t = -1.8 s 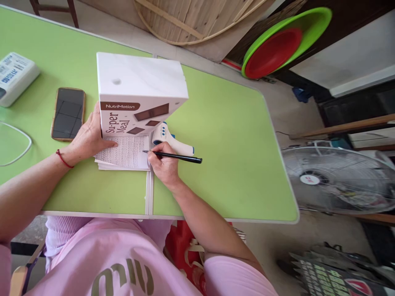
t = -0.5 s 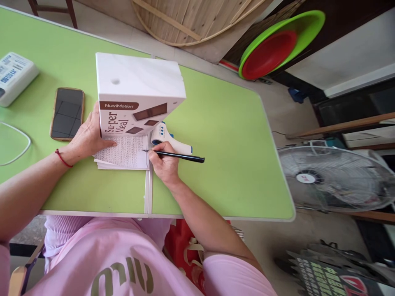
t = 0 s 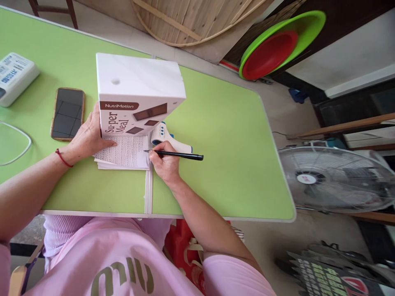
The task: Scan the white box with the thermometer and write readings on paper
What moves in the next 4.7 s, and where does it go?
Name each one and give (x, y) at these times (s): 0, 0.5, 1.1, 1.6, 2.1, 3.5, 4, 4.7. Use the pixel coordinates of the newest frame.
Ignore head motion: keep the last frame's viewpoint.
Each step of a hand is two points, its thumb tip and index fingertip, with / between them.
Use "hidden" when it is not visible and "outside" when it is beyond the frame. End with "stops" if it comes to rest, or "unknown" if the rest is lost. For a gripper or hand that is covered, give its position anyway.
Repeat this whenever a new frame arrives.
black pen: (175, 155) (177, 154) (174, 154) (163, 168) (117, 174) stops
white and blue infrared thermometer: (169, 140) (169, 140) (169, 140) (169, 140) (169, 140) (150, 149) stops
left hand: (115, 144)/(116, 111) (114, 144)/(116, 111) (114, 144)/(115, 113) (117, 134)/(116, 116) (118, 132)/(114, 111) (126, 130)/(111, 119) (126, 135)/(114, 118) (126, 135)/(115, 118)
right hand: (150, 150)/(154, 153) (150, 150)/(155, 153) (149, 150)/(154, 153) (151, 156)/(147, 156) (130, 174)/(129, 172) (142, 160)/(142, 158) stops

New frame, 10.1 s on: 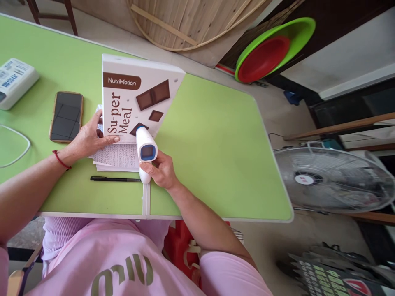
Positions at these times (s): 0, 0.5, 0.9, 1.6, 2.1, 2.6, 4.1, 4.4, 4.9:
black pen: (117, 179) (117, 179) (117, 179) (117, 179) (117, 180) (184, 144) (168, 158) (168, 158) (172, 158)
white and blue infrared thermometer: (146, 152) (147, 152) (168, 139) stops
right hand: (136, 165)/(141, 162) (138, 165)/(142, 159) (157, 153)/(159, 147) (158, 144)/(165, 133) (129, 181)/(133, 179) (151, 161)/(151, 162) (144, 155)/(147, 158) (144, 155)/(147, 159) (149, 153)/(149, 158)

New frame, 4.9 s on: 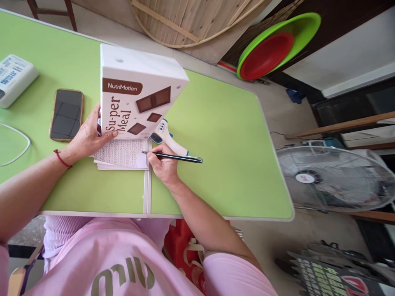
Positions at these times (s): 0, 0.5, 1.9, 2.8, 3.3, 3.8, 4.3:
black pen: (173, 156) (171, 157) (173, 157) (128, 168) (130, 178) stops
white and blue infrared thermometer: (167, 139) (167, 139) (167, 139) (167, 139) (164, 139) (158, 146) (148, 147)
left hand: (120, 135)/(112, 107) (121, 136)/(113, 107) (121, 136)/(113, 107) (122, 139)/(111, 108) (123, 139)/(110, 111) (122, 130)/(111, 118) (125, 132)/(112, 120)
right hand: (149, 152)/(150, 156) (146, 154)/(149, 158) (148, 153)/(151, 157) (141, 163)/(136, 162) (163, 150)/(168, 138) (147, 165)/(147, 155) (143, 159)/(137, 157)

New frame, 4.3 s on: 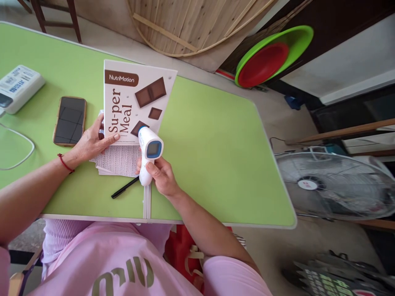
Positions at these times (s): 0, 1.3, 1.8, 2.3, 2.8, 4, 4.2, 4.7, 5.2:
white and blue infrared thermometer: (149, 152) (148, 152) (149, 152) (149, 152) (148, 152) (149, 152) (150, 152) (172, 133) (166, 141)
right hand: (144, 163)/(138, 162) (144, 164)/(138, 164) (144, 164)/(139, 164) (144, 164)/(139, 164) (144, 164)/(139, 163) (144, 165)/(143, 159) (145, 164)/(144, 159) (162, 145)/(173, 132) (162, 148)/(164, 140)

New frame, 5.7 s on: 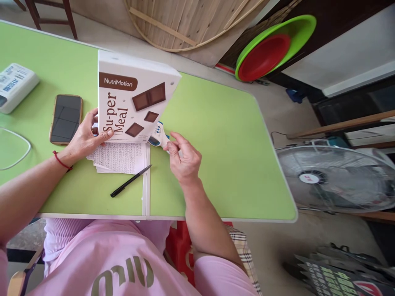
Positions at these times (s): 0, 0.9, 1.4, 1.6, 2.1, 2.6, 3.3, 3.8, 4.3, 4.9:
black pen: (131, 180) (179, 157) (170, 158) (169, 157) (167, 159) (170, 158) stops
left hand: (117, 134)/(107, 116) (118, 132)/(107, 118) (120, 143)/(108, 112) stops
right hand: (167, 142)/(164, 135) (147, 166)/(150, 167) (144, 156)/(148, 159) (145, 155)/(148, 159) (143, 157)/(147, 161) (144, 156)/(148, 160) stops

